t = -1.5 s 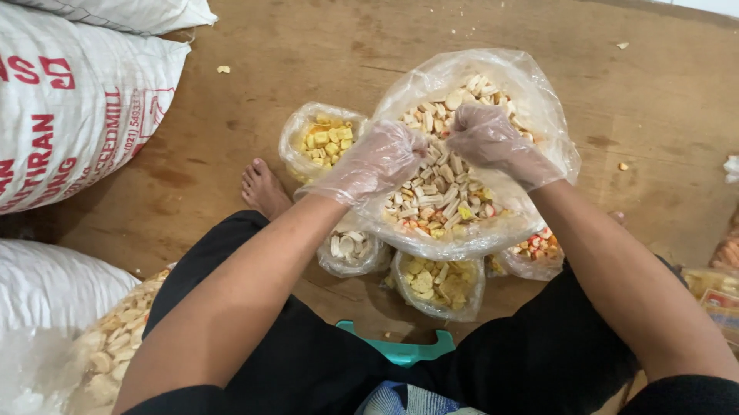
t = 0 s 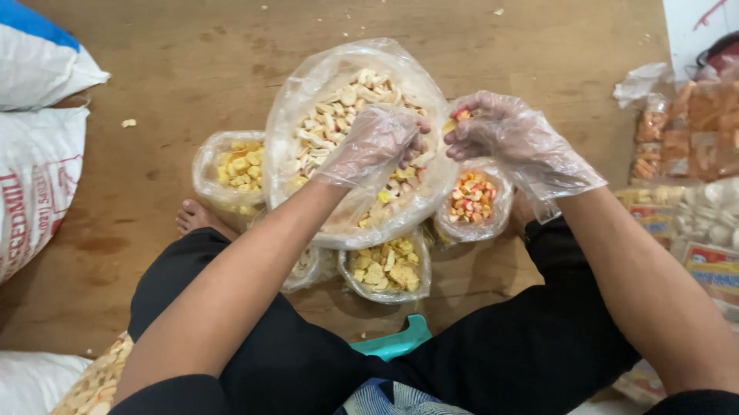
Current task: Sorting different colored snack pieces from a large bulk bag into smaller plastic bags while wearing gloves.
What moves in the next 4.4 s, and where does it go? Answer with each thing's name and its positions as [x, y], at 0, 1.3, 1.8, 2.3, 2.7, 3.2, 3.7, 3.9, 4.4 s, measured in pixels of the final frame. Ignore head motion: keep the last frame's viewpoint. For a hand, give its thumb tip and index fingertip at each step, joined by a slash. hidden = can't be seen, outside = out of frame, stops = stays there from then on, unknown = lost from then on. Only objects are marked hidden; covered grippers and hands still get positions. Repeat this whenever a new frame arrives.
small bunch of red-orange snack pieces: [458, 119] [515, 160] [495, 177] [473, 175] [476, 172] hidden hidden hidden hidden
left hand: [422, 132]/[426, 133] [456, 133]/[459, 126] [339, 194]/[346, 210] [347, 206]/[341, 219] [346, 207]/[341, 217] [347, 204]/[343, 215] [340, 195]/[336, 209] [341, 198]/[339, 213] [349, 215]/[342, 229]
right hand: [456, 134]/[450, 115] [517, 181]/[509, 166] [498, 177]/[493, 182] [482, 180]/[476, 191] [479, 173]/[478, 177] [473, 184]/[471, 182] [469, 197]/[468, 181] [476, 197]/[471, 169] [415, 138]/[422, 132]

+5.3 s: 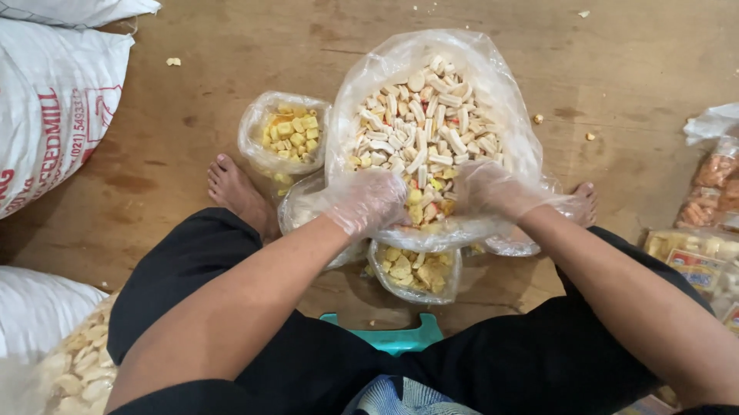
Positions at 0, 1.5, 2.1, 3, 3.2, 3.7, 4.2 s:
red-orange snack piece: hidden [411, 154] [472, 124] [586, 173] hidden hidden hidden
left hand: [392, 219]/[387, 214] [408, 171]/[426, 157] [415, 121]/[434, 122] [440, 123]/[452, 115] [443, 115]/[457, 114] [439, 128]/[451, 117] [459, 127]/[462, 109]
right hand: [453, 213]/[466, 204] [434, 169]/[428, 162] [464, 135]/[458, 127] [586, 181]/[578, 174] [583, 192]/[576, 184] [567, 210]/[558, 200] [570, 218]/[567, 207]

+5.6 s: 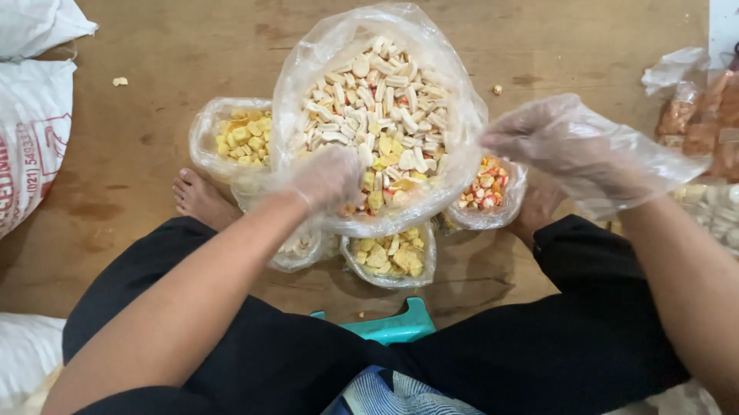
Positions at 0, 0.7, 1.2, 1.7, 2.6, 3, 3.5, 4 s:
orange and white snack piece: hidden hidden hidden [417, 149] [537, 105] [533, 135] [523, 149] hidden
left hand: [357, 187]/[347, 198] [373, 201]/[354, 211] [387, 172]/[385, 184] [410, 153]/[414, 141] [366, 213]/[345, 214] [354, 207]/[345, 206] [348, 196]/[345, 200] [349, 189]/[343, 193]
right hand: [482, 146]/[476, 143] [519, 171]/[515, 153] [493, 149]/[483, 131] [426, 160]/[416, 139] [535, 121]/[524, 117] [532, 148]/[523, 141] [532, 148]/[522, 149] [504, 214]/[508, 194]

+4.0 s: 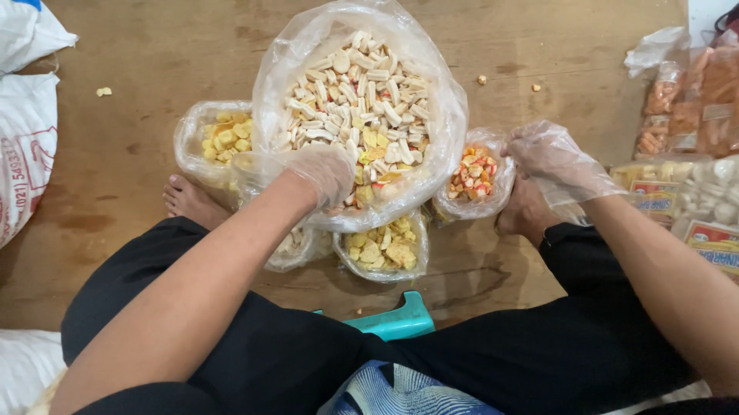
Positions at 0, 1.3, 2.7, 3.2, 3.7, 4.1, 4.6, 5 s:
orange snack piece: hidden [373, 152] [517, 77] hidden hidden hidden hidden hidden
left hand: [338, 186]/[333, 190] [364, 153]/[374, 145] [336, 192]/[344, 192] [347, 165]/[346, 173] [378, 151]/[374, 158] [416, 140]/[411, 135] [364, 141]/[356, 155] [372, 178]/[369, 169]
right hand: [493, 203]/[496, 182] [404, 144]/[390, 126] [511, 95]/[514, 81] [497, 159]/[492, 144] [482, 105]/[476, 87] [413, 153]/[407, 131] [496, 145]/[484, 138] [489, 147]/[481, 132]

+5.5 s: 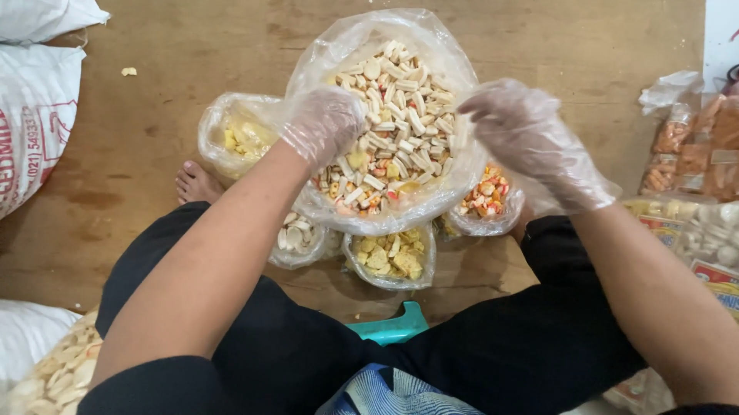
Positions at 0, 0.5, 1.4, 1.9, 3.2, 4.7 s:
red-orange snack piece: hidden hidden hidden [397, 115] [522, 179] hidden
left hand: [352, 123]/[343, 133] [339, 127]/[336, 136] [342, 164]/[340, 177] [358, 160]/[358, 169] [360, 149]/[358, 160] [371, 112]/[380, 109]
right hand: [481, 125]/[456, 115] [392, 155]/[381, 151] [374, 157]/[374, 153] [395, 121]/[395, 120] [527, 183]/[519, 176] [499, 175]/[499, 157]

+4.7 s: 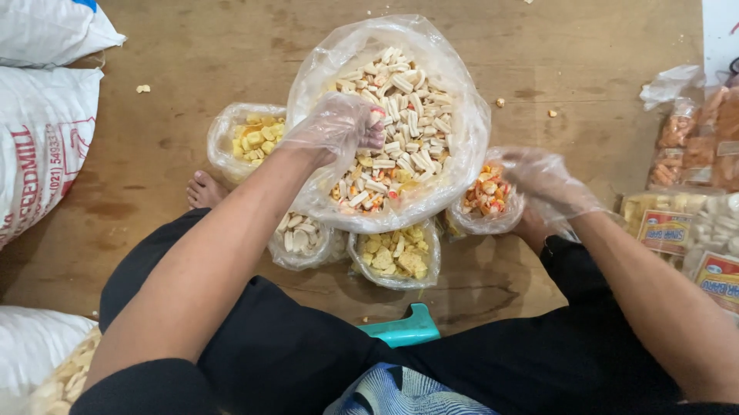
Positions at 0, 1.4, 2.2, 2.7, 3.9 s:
red and white snack piece: [376, 113] [367, 93] hidden hidden hidden
left hand: [371, 117]/[380, 115] [383, 96]/[369, 96] [373, 183]/[369, 189] [378, 180]/[374, 184] [386, 127]/[391, 111]
right hand: [500, 174]/[499, 157] [370, 120]/[369, 109] [508, 196]/[498, 183] [508, 151]/[493, 135] [396, 142]/[393, 113]

